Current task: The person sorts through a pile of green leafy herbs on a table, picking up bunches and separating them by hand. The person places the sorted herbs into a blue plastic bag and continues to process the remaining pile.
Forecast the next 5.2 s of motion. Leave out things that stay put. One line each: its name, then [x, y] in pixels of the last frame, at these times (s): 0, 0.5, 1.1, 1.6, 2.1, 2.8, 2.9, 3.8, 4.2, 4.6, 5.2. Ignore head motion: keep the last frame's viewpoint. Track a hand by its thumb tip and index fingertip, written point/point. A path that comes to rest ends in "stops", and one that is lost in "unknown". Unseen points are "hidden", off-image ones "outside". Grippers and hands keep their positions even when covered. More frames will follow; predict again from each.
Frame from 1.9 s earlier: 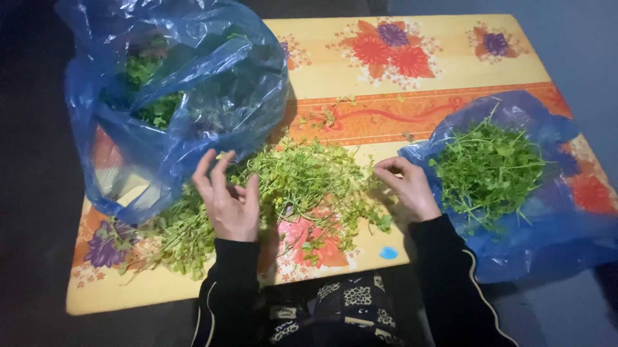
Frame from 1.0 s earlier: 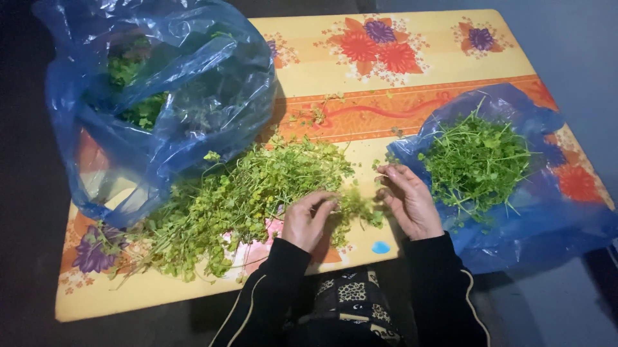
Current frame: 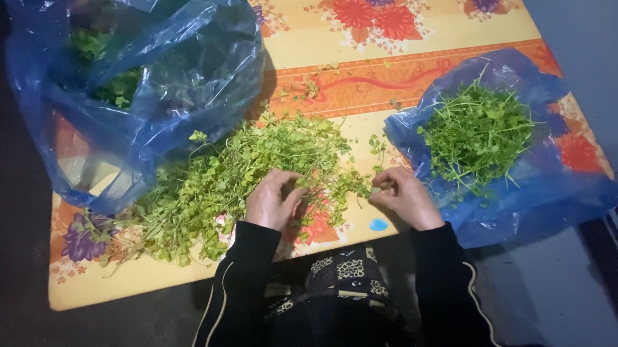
long-stemmed leafy herb sprig: hidden hidden hidden hidden [309, 158] [371, 131] [384, 127] [405, 125] [419, 117] [423, 120] [420, 114]
left hand: [303, 192]/[300, 180] [282, 185]/[273, 166] [268, 186]/[251, 165] [267, 185]/[251, 165] [304, 176]/[293, 165] [300, 178]/[285, 171] [297, 178]/[283, 172] [305, 171]/[299, 165] [315, 176]/[303, 170] [303, 173]/[303, 168] [287, 177]/[288, 171]
right hand: [370, 201]/[375, 184] [374, 172]/[376, 154] [357, 140]/[359, 132] [291, 144]/[292, 140] [318, 159]/[319, 155] [389, 131]/[388, 126] [406, 126]/[405, 121] [426, 120]/[424, 117] [445, 110]/[444, 108] [462, 106]/[468, 109] [414, 122]/[446, 101]

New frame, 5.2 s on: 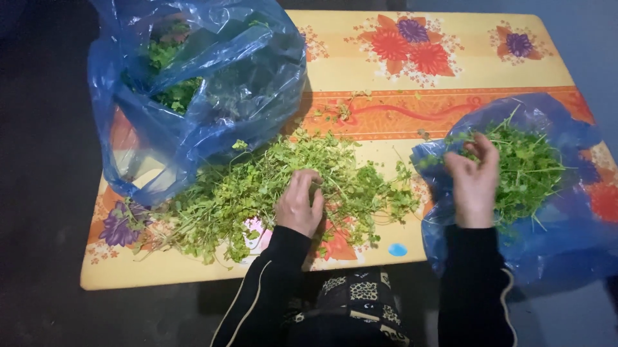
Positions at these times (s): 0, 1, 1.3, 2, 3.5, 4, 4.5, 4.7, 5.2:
thin curved herb stem: hidden [396, 145] [416, 121] [407, 154] hidden hidden hidden hidden hidden
left hand: [317, 191]/[318, 186] [322, 199]/[323, 189] [323, 186]/[323, 177] [308, 142]/[303, 139] [265, 159]/[254, 149] [254, 160]/[237, 150] [291, 167]/[281, 154] [329, 177]/[328, 163] [337, 191]/[341, 167]
right hand: [447, 153]/[481, 137] [415, 131]/[411, 122] [428, 116]/[426, 103] [431, 134]/[426, 132] [559, 162]/[572, 154] [377, 185]/[375, 179] [398, 169]/[396, 163] [406, 173]/[405, 164] [423, 170]/[423, 163]

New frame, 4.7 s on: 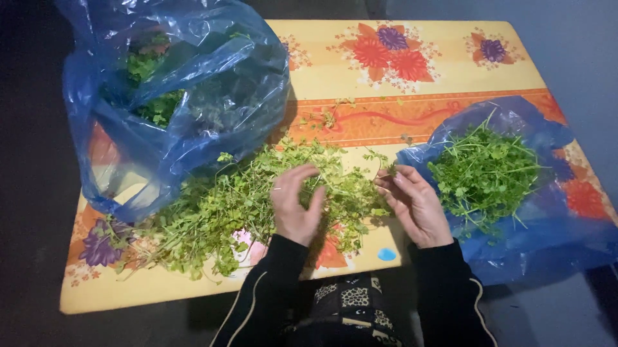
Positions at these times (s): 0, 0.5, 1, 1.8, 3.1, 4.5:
bent green herb stalk: hidden hidden hidden [339, 188] [416, 163] [425, 175]
left hand: [321, 184]/[319, 170] [328, 198]/[331, 174] [323, 191]/[329, 167] [331, 191]/[334, 171] [316, 196]/[317, 161] [316, 170]/[321, 169]
right hand: [396, 177]/[395, 169] [412, 173]/[412, 167] [366, 190]/[369, 183] [345, 191]/[343, 190] [452, 167]/[447, 160] [462, 174]/[463, 172]

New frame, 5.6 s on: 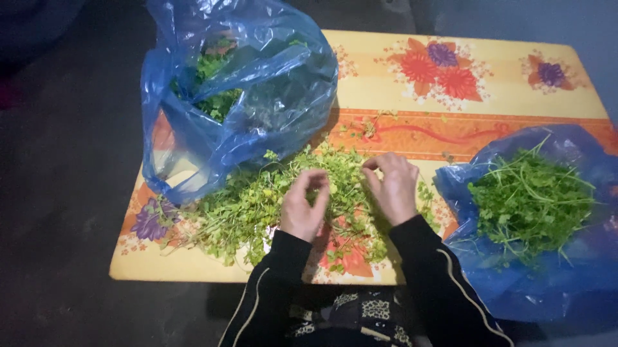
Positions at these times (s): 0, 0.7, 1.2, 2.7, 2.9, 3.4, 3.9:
left hand: [326, 189]/[326, 174] [322, 196]/[321, 181] [317, 190]/[318, 175] [374, 214]/[371, 192] [370, 212]/[368, 191] [370, 204]/[373, 191] [357, 186]/[369, 185]
right hand: [363, 174]/[365, 170] [412, 149]/[411, 140] [386, 188]/[387, 186] [446, 181]/[441, 174] [449, 183]/[440, 176] [441, 181]/[435, 176] [396, 202]/[395, 191]

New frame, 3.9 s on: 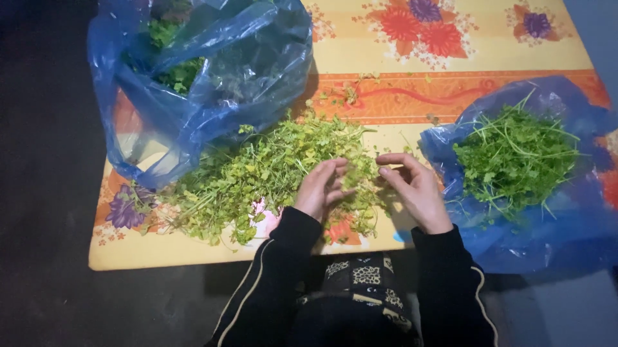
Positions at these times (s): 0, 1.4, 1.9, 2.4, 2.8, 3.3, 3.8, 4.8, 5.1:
left hand: [336, 159]/[349, 158] [291, 237]/[293, 232] [295, 211]/[295, 199] [313, 188]/[299, 153] [344, 188]/[337, 164] [336, 182]/[343, 176] [326, 183]/[332, 181] [350, 218]/[348, 190] [345, 233]/[338, 203]
right hand: [376, 173]/[375, 161] [300, 181]/[313, 180] [335, 165]/[333, 162] [349, 155]/[347, 151] [338, 169]/[340, 163] [337, 175]/[341, 175] [333, 177]/[329, 168] [518, 120]/[502, 114] [310, 163]/[305, 155]

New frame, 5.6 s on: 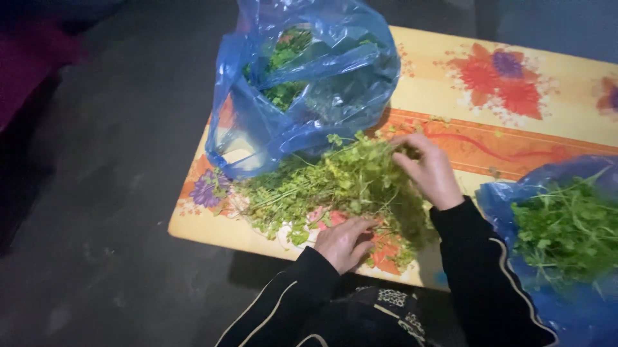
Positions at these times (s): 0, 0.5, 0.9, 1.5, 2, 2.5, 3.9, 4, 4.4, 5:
tangled bunch of pale green herbs: [369, 173] [406, 156] [397, 170] [395, 177] [405, 189] [420, 201] [393, 190] [393, 190] [396, 198] [416, 167]
left hand: [372, 243]/[376, 221] [373, 212]/[358, 196] [370, 187]/[371, 158] [334, 160]/[342, 155] [373, 199]/[368, 158] [385, 208]/[372, 153] [367, 225]/[369, 216] [366, 225]/[369, 217] [364, 225]/[367, 212] [349, 166]/[343, 139]
right hand: [392, 157]/[391, 144] [441, 139]/[443, 143] [425, 165]/[423, 150] [434, 162]/[434, 159] [446, 177]/[433, 169] [467, 181]/[456, 191] [374, 181]/[380, 167] [381, 181]/[383, 178] [422, 210]/[440, 191] [511, 133]/[509, 123]

